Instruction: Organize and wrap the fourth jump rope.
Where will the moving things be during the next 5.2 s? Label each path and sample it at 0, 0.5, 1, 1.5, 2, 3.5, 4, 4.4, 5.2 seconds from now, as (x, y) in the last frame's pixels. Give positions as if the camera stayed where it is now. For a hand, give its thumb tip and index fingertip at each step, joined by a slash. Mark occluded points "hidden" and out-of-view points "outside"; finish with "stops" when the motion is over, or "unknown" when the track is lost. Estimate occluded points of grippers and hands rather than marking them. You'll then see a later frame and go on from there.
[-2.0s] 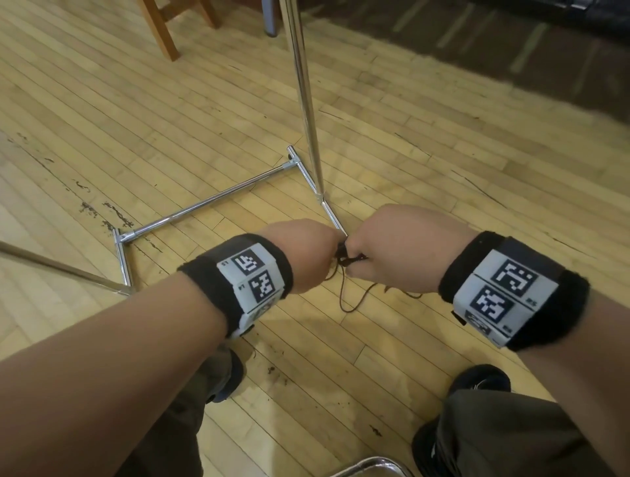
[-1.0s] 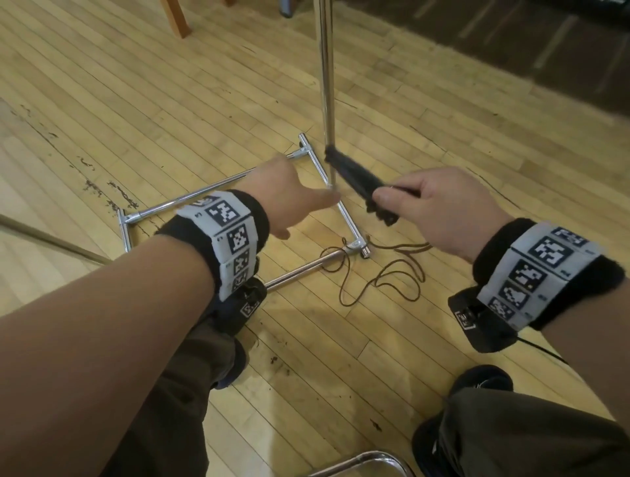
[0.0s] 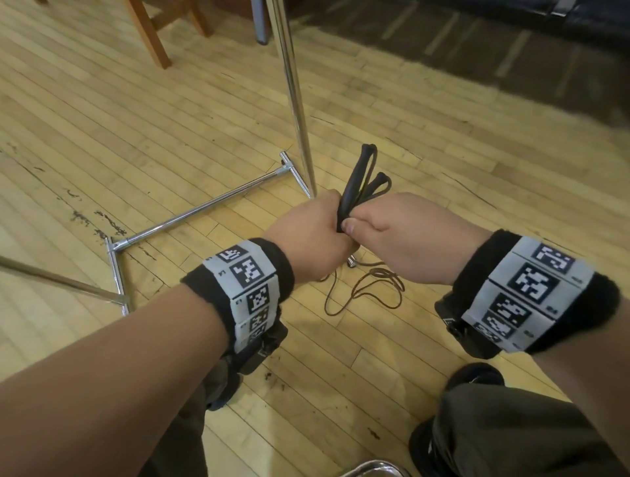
black jump rope: (352, 197) (373, 196) (367, 195) (366, 208) (364, 198) (347, 170) (382, 204) (332, 190) (323, 190)
left hand: (355, 229)/(348, 222) (359, 227)/(359, 199) (365, 233)/(364, 215) (377, 218)/(363, 232) (381, 234)/(384, 228) (356, 185)/(344, 181) (394, 223)/(378, 230) (340, 178)/(343, 215) (331, 187)/(331, 226)
right hand: (342, 217)/(364, 246) (357, 171)/(367, 223) (353, 179)/(365, 228) (359, 180)/(376, 232) (363, 180)/(368, 216) (387, 237)/(375, 259) (411, 262)/(413, 287) (374, 227)/(383, 257) (353, 234)/(372, 263)

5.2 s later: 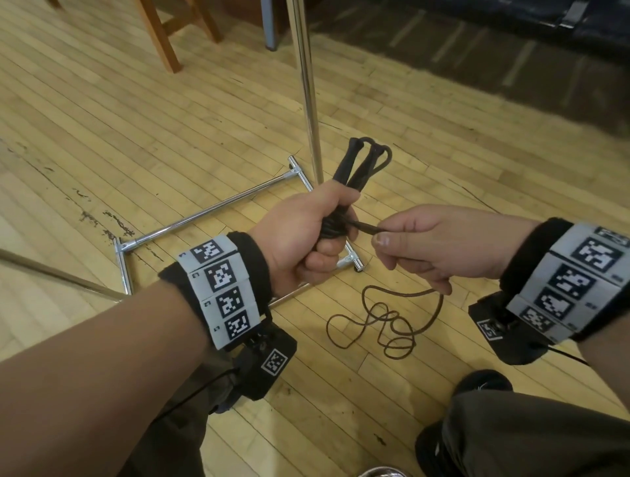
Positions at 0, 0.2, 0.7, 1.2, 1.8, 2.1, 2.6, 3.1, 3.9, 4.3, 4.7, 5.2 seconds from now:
black jump rope: (345, 195) (344, 194) (381, 307) (356, 220) (369, 210) (370, 212) (370, 214) (358, 198) (356, 212) (344, 191) (412, 269) (367, 258)
left hand: (352, 192)/(351, 230) (354, 187)/(353, 227) (367, 323)/(352, 318) (354, 231)/(348, 237) (376, 231)/(363, 236) (379, 232)/(363, 236) (379, 231)/(361, 238) (366, 221)/(363, 224) (380, 187)/(384, 217) (358, 162)/(370, 196) (398, 300)/(408, 287) (360, 280)/(359, 269)
right hand: (373, 239)/(391, 267) (374, 240)/(390, 269) (378, 264)/(388, 260) (372, 179)/(365, 244) (386, 189)/(383, 217) (391, 177)/(384, 189) (392, 178)/(384, 196) (373, 182)/(379, 151) (363, 208)/(381, 138) (368, 210)/(373, 142) (394, 266)/(383, 254) (368, 247)/(382, 250)

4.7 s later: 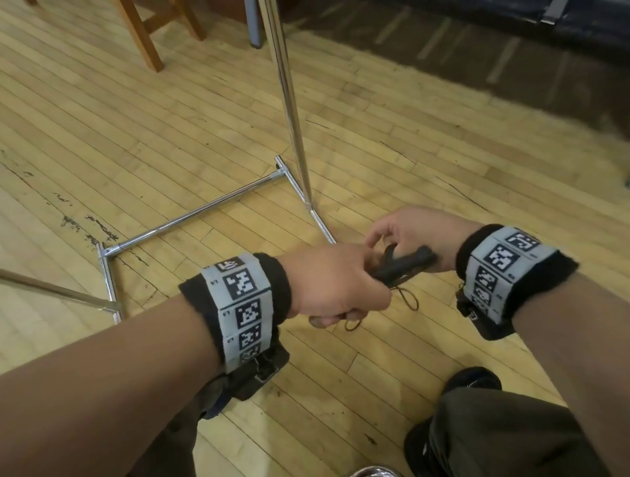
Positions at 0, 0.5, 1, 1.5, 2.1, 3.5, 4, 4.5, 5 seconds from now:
black jump rope: (392, 271) (347, 262) (347, 217) (351, 199) (351, 197) (336, 193) (340, 209) (327, 232) (331, 217)
left hand: (376, 305)/(387, 291) (341, 283)/(340, 272) (359, 239)/(350, 242) (373, 223)/(364, 231) (368, 223)/(357, 220) (350, 203)/(347, 217) (353, 198)/(352, 224) (329, 247)/(322, 256) (352, 236)/(341, 249)
right hand: (376, 268)/(364, 256) (347, 250)/(360, 253) (358, 176)/(356, 224) (360, 177)/(353, 208) (371, 167)/(353, 169) (340, 217)/(349, 220) (360, 243)/(355, 260) (339, 234)/(349, 252) (338, 248)/(339, 276)

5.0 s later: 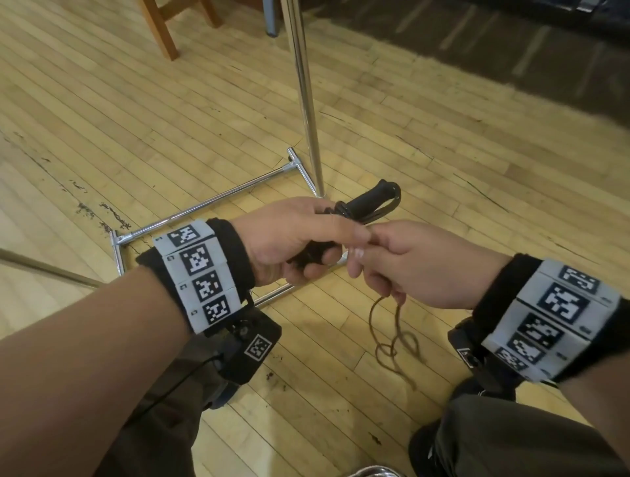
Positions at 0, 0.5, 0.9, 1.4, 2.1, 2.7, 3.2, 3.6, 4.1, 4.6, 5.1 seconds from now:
black jump rope: (346, 214) (382, 291) (350, 232) (363, 221) (386, 301) (347, 220) (365, 215) (370, 263) (343, 263) (336, 204) (354, 228)
left hand: (369, 235)/(357, 248) (383, 320)/(374, 315) (349, 251)/(351, 245) (367, 274)/(377, 237) (375, 311)/(367, 256) (348, 256)/(346, 252) (386, 255)/(368, 258) (372, 294)/(361, 282) (343, 287)/(320, 284) (346, 225)/(340, 216) (369, 247)/(363, 236)
right hand: (352, 246)/(353, 275) (373, 273)/(374, 279) (364, 232)/(358, 225) (351, 267)/(354, 290) (379, 242)/(376, 245) (353, 242)/(372, 264) (372, 256)/(376, 272) (369, 272)/(361, 267) (351, 240)/(361, 248) (352, 236)/(349, 249) (356, 244)/(360, 275)

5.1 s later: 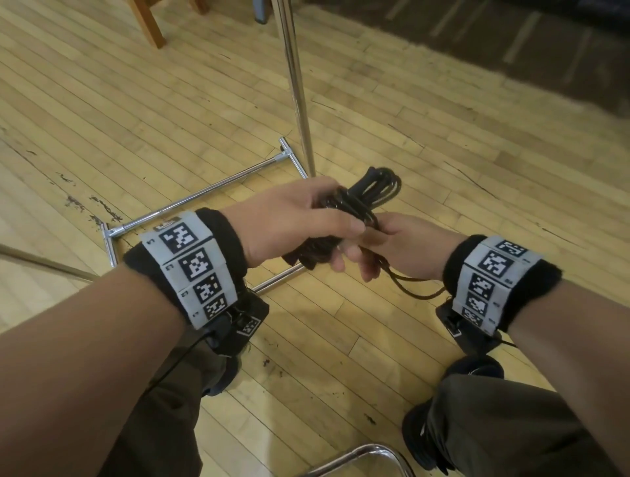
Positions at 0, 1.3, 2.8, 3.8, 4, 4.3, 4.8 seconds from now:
black jump rope: (345, 211) (356, 258) (363, 270) (308, 213) (307, 216) (303, 218) (311, 219)
left hand: (359, 228)/(354, 219) (377, 278)/(374, 275) (361, 287)/(347, 286) (336, 167)/(339, 193) (326, 177)/(330, 195) (323, 185)/(327, 201) (325, 189)/(331, 201)
right hand: (347, 228)/(352, 258) (353, 171)/(330, 180) (360, 263)/(354, 264) (349, 196)/(350, 194) (347, 211)/(340, 207) (335, 197)/(327, 195) (344, 184)/(349, 159)

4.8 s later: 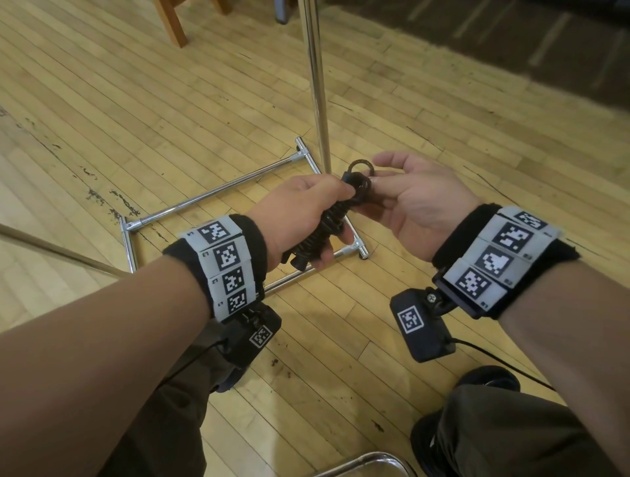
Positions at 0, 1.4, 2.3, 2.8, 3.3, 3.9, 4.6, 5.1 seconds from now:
black jump rope: (329, 220) (347, 204) (344, 214) (339, 223) (338, 216) (327, 233) (360, 205) (350, 245)
left hand: (346, 190)/(350, 202) (357, 165)/(361, 195) (370, 179)/(363, 203) (363, 192)/(359, 213) (357, 185)/(354, 206) (370, 209)/(351, 233) (386, 218)/(368, 223) (382, 242)/(372, 242)
right hand: (364, 186)/(370, 160) (382, 181)/(370, 160) (383, 179)/(374, 157) (379, 188)/(375, 176) (384, 181)/(366, 171) (368, 192)/(369, 199) (372, 180)/(367, 189) (376, 171)/(378, 191)

